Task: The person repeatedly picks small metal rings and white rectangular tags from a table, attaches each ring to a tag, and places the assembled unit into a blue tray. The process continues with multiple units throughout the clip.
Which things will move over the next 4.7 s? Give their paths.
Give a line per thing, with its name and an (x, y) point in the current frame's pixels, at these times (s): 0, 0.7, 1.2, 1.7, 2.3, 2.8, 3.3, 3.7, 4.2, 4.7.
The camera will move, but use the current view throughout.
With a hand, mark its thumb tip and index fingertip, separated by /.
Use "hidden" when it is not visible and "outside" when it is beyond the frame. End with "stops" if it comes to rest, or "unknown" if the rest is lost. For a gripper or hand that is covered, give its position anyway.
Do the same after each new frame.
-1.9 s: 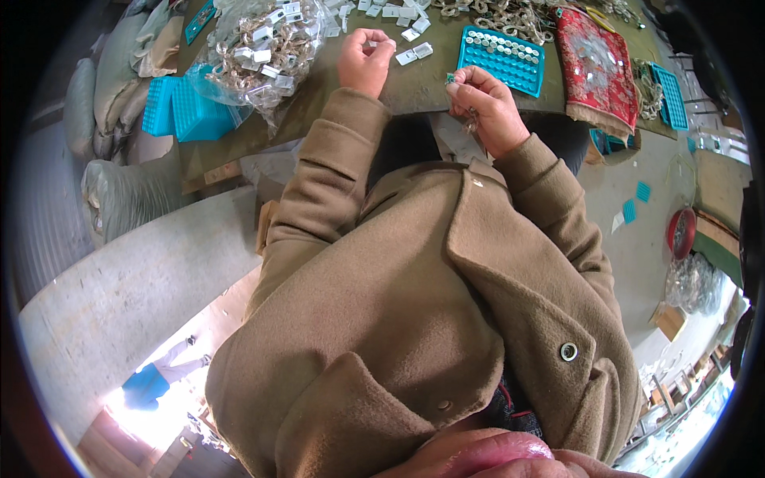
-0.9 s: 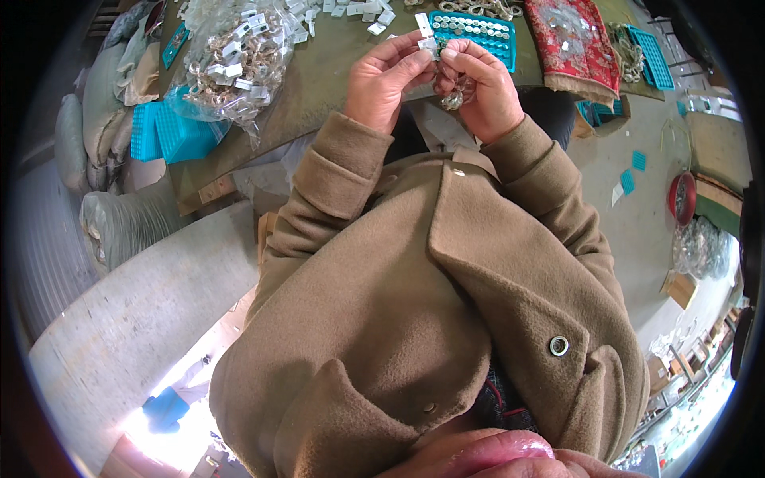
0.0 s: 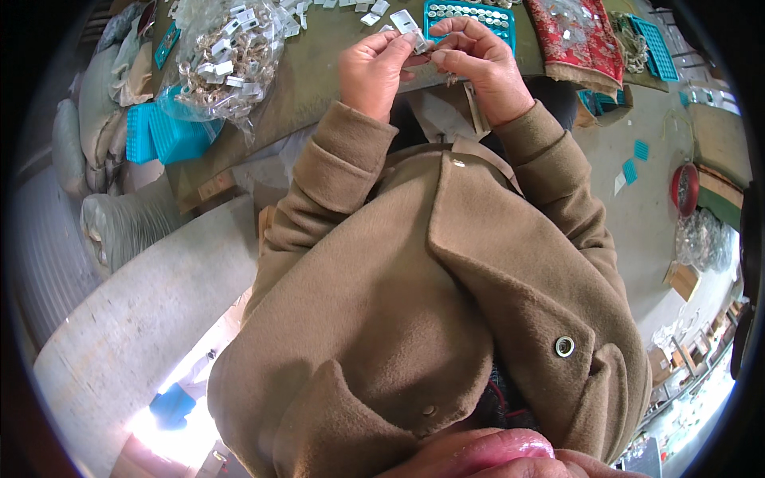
coiled LED wire with small green circuit board: (454, 79) (452, 77) (451, 76) (450, 76) (448, 77) (445, 70) (435, 76) (436, 70) (438, 62) (440, 75)
left hand: (411, 35)/(415, 34) (393, 37)/(408, 38) (418, 55)/(425, 52) (419, 53)/(428, 50) (420, 51)/(429, 51) (421, 48)/(428, 45) (416, 54)/(423, 46) (408, 42)/(418, 46) (408, 41)/(420, 40) (424, 49)/(429, 46)
right hand: (442, 53)/(434, 32) (435, 58)/(440, 44) (466, 13)/(467, 9) (458, 16)/(455, 12) (450, 30)/(445, 24) (440, 45)/(446, 39) (430, 52)/(428, 47) (454, 11)/(456, 6) (448, 21)/(447, 11) (437, 39)/(431, 30)

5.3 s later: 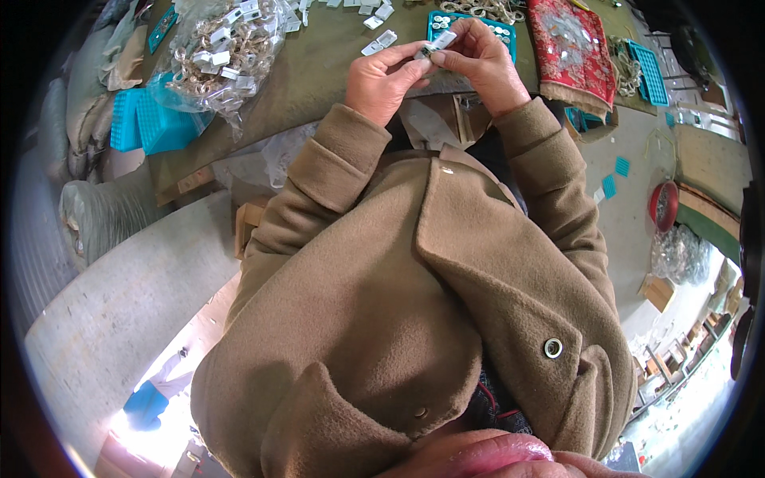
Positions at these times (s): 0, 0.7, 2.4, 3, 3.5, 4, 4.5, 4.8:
white hinged plastic battery case: (436, 45) (437, 54) (487, 78) (485, 81) (483, 81) (506, 59) (506, 68) (508, 69)
coiled LED wire with small green circuit board: (443, 88) (449, 93) (463, 116) (461, 118) (459, 121) (486, 100) (484, 107) (488, 108)
left hand: (426, 60)/(428, 45) (418, 55)/(428, 53) (488, 74)/(497, 82) (484, 77)/(494, 85) (481, 74)/(493, 85) (493, 47)/(510, 62) (498, 57)/(511, 69) (501, 58)/(514, 72)
right hand: (435, 54)/(437, 30) (444, 43)/(420, 46) (548, 60)/(551, 59) (555, 64)/(556, 57) (556, 47)/(560, 44) (566, 54)/(558, 51) (555, 61)/(555, 63) (563, 65)/(556, 65)

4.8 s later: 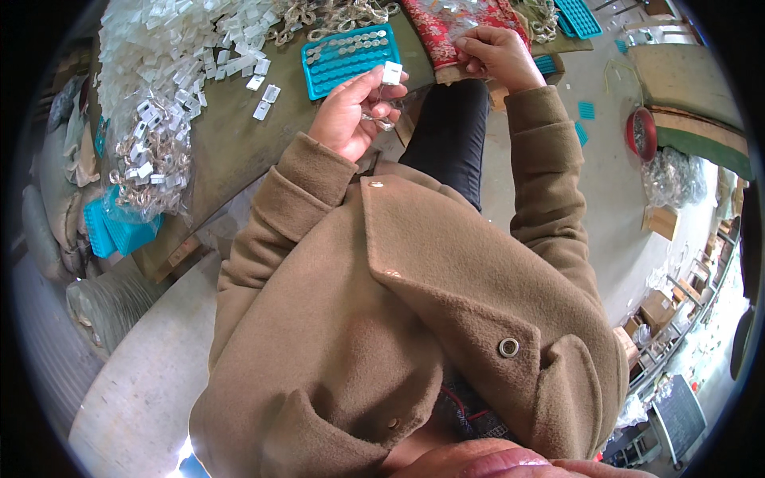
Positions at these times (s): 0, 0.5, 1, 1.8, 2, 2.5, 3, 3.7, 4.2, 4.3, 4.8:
white hinged plastic battery case: (391, 74) (405, 69) (406, 69) (434, 20) (442, 18) (443, 35) (407, 18) (328, 68) (287, 77) (279, 78) (288, 84)
coiled LED wire with small green circuit board: (382, 123) (395, 115) (395, 117) (424, 61) (429, 59) (435, 78) (400, 65) (335, 124) (294, 126) stops
left hand: (376, 67)/(400, 73) (389, 60)/(412, 68) (393, 62)/(415, 69) (433, 19)/(440, 15) (427, 11)/(440, 12) (447, 34)/(440, 32) (394, 12)/(414, 15) (305, 67)/(324, 71) (273, 74)/(286, 79) (264, 77)/(278, 81) (271, 80)/(284, 89)
right hand: (459, 38)/(454, 41) (478, 32)/(460, 25) (461, 46)/(452, 36) (463, 34)/(453, 21) (482, 27)/(470, 13) (495, 24)/(490, 12) (464, 28)/(452, 19) (343, 66)/(342, 58) (299, 69)/(294, 63) (293, 67)/(287, 64) (302, 76)/(297, 69)

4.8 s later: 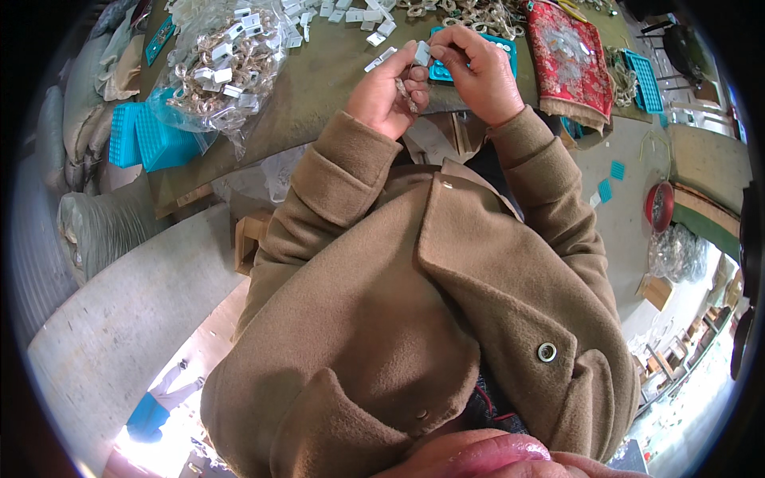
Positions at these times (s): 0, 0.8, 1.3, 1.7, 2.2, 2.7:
white hinged plastic battery case: (422, 54) (353, 53) (329, 54) hidden hidden hidden
coiled LED wire with small green circuit board: (408, 98) hidden hidden (359, 101) hidden hidden
coiled LED wire with small green circuit board: hidden (412, 9) (408, 6) (405, 20) (398, 38) (398, 38)
left hand: (408, 43)/(416, 57) (367, 58)/(359, 51) (348, 49)/(342, 53) (348, 40)/(352, 47) (369, 40)/(368, 36) (361, 28)/(362, 28)
right hand: (438, 53)/(435, 45) (436, 15)/(436, 16) (419, 6)/(411, 3) (433, 17)/(424, 2) outside outside

